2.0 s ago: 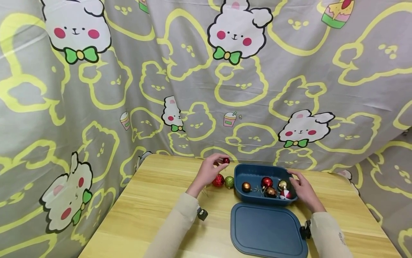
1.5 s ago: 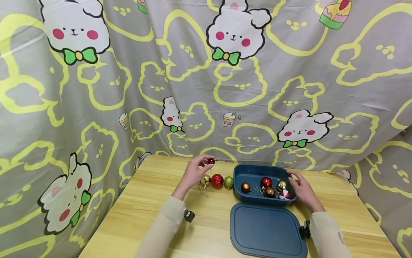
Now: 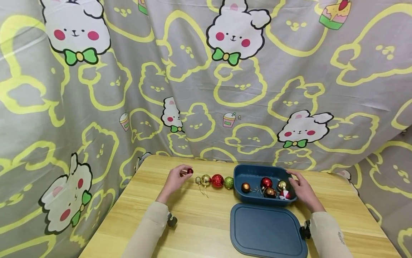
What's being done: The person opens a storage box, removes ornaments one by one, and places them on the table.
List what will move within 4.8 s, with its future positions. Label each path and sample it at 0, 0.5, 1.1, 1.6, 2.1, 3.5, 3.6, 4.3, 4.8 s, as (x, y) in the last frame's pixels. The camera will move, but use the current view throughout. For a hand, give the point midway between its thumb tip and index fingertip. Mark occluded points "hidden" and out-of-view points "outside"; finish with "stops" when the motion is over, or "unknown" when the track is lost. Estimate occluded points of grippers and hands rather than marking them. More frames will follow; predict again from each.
left hand: (192, 172) (191, 176) (192, 178) (193, 179) (193, 179) (208, 171) (212, 171) (251, 175) (272, 185)

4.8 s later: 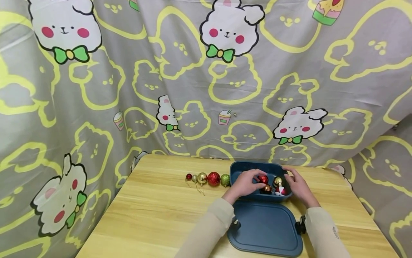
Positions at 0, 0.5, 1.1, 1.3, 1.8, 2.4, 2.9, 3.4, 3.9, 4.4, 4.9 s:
shiny copper ball ornament: (267, 189) (266, 189) (266, 189) (266, 188) (266, 186) (266, 182) (266, 176) (257, 174) (249, 174) (236, 175) (227, 178)
left hand: (268, 181) (272, 188) (272, 191) (272, 190) (270, 186) (270, 181) (268, 176) (260, 174) (250, 174) (238, 175) (230, 179)

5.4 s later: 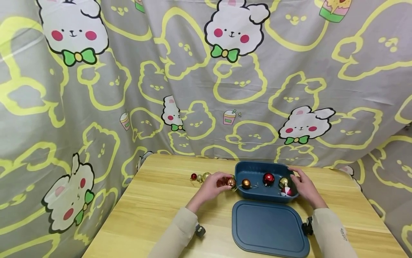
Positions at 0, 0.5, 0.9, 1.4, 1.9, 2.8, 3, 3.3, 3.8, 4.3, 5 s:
shiny copper ball ornament: (230, 183) (230, 187) (229, 188) stops
left hand: (233, 183) (232, 187) (232, 189) (233, 190) (233, 189) (232, 190) (232, 189) (232, 186) (241, 179) (255, 179) (271, 177)

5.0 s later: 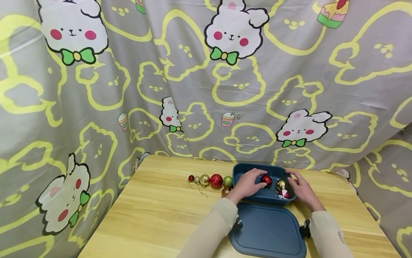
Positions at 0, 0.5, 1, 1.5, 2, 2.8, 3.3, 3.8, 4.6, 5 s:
large shiny red ball ornament: (266, 181) (266, 181) (267, 183) (267, 187) (267, 186) (267, 178) (267, 175) (263, 171) (240, 172) (230, 175)
left hand: (269, 180) (273, 182) (271, 186) (272, 189) (272, 188) (270, 178) (270, 176) (265, 171) (242, 172) (232, 175)

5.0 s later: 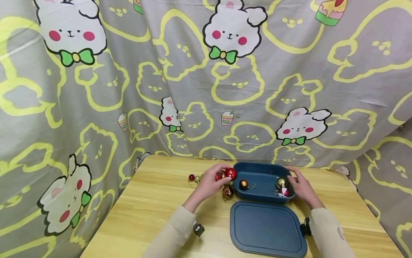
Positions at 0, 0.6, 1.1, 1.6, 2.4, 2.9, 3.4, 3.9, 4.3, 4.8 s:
large shiny red ball ornament: (230, 174) (222, 179) (218, 184) (216, 187) (216, 189) (216, 191) stops
left hand: (232, 174) (224, 179) (219, 184) (218, 187) (217, 189) (218, 191) (218, 192) (217, 192) (217, 190) (232, 183)

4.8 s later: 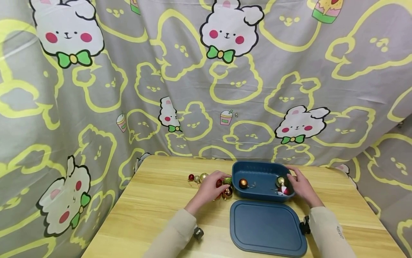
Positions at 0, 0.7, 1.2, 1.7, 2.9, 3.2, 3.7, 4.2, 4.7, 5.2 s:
red ornament with white tag: (285, 191) (285, 191) (285, 191) (284, 190) (282, 190) (283, 190) (281, 188) (282, 184) (279, 180) (276, 179)
left hand: (231, 183) (263, 181) (277, 185) (285, 189) (286, 193) (286, 193) (284, 189) (284, 184) (282, 179) (278, 179)

